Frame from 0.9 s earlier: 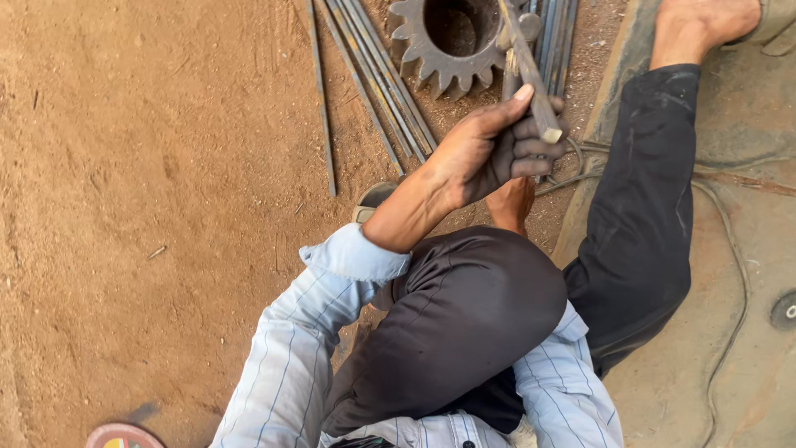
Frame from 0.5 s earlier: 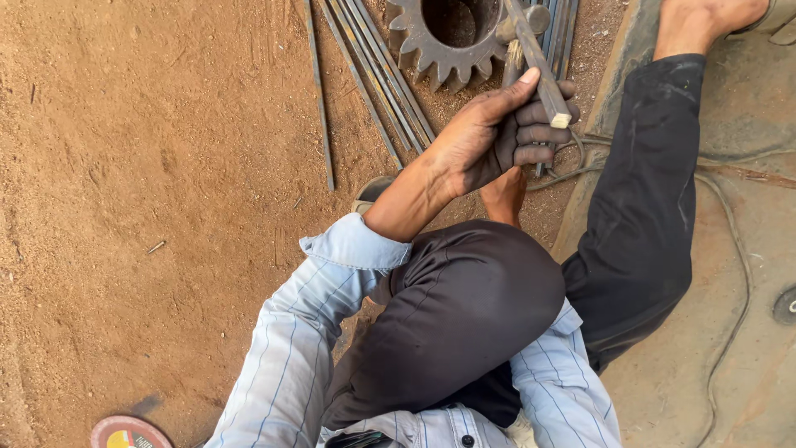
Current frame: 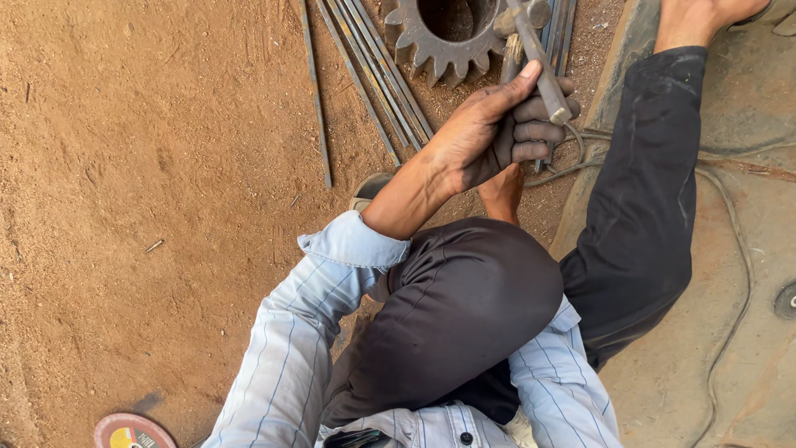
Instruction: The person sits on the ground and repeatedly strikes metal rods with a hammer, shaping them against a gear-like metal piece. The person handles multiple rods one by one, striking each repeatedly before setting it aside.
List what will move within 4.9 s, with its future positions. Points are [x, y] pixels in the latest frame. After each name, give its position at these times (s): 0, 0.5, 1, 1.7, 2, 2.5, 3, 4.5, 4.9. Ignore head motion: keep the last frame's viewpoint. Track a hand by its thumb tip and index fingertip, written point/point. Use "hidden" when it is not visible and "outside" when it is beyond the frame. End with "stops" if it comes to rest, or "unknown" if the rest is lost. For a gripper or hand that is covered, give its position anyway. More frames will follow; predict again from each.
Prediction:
square steel rod: [531, 45] [460, 58] [456, 64] [523, 44] [553, 44] [539, 58] [483, 25] [450, 56] [501, 36]
hammer: [512, 60] [521, 73] [536, 47] [532, 54] [522, 49] [521, 55] [555, 67] [507, 65] [514, 55]
left hand: [525, 65]/[567, 85] [426, 131]/[435, 153] [416, 147]/[411, 155] [503, 71]/[545, 69] [533, 51]/[560, 74] [517, 75]/[541, 96] [466, 67]/[469, 107] [414, 141]/[414, 172] [481, 104]/[519, 116]
right hand: [542, 104]/[527, 118] [512, 140]/[497, 151] [520, 116]/[528, 119] [498, 142]/[518, 137] [493, 143]/[518, 126] [494, 141]/[503, 142] [536, 143]/[521, 145] [494, 129]/[507, 145] [488, 147]/[499, 147]

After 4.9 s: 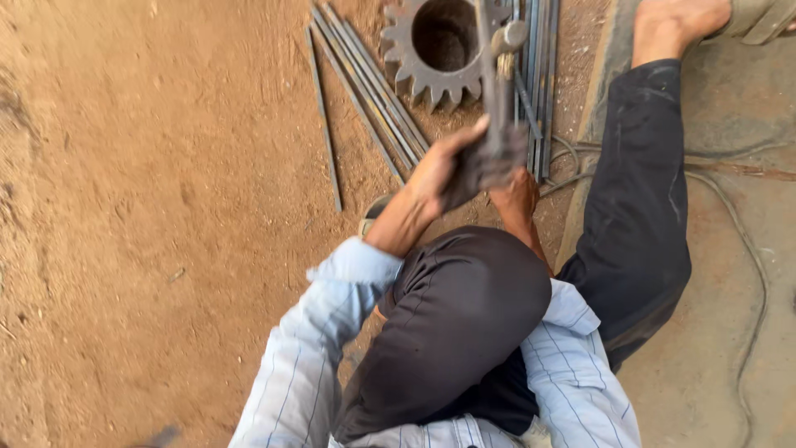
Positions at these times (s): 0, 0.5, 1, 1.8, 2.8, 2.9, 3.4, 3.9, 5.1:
square steel rod: [489, 62] [524, 67] [523, 71] [447, 101] [443, 2] [456, 22] [458, 79] [523, 68] [458, 80]
hammer: [505, 81] [508, 73] [509, 76] [499, 90] stops
left hand: [476, 123]/[512, 132] [504, 74]/[542, 85] [499, 76]/[543, 83] [410, 185]/[407, 207] [454, 56]/[443, 55] [448, 89]/[439, 88] [434, 150]/[455, 162] [508, 63]/[538, 78] [438, 126]/[441, 148]
right hand: [488, 166]/[499, 165] [491, 166]/[510, 164] [491, 165]/[510, 166] [505, 136]/[514, 142] [490, 150]/[497, 161] [489, 150]/[500, 160] [491, 150]/[501, 163] [496, 157]/[510, 156] [507, 146]/[508, 158]

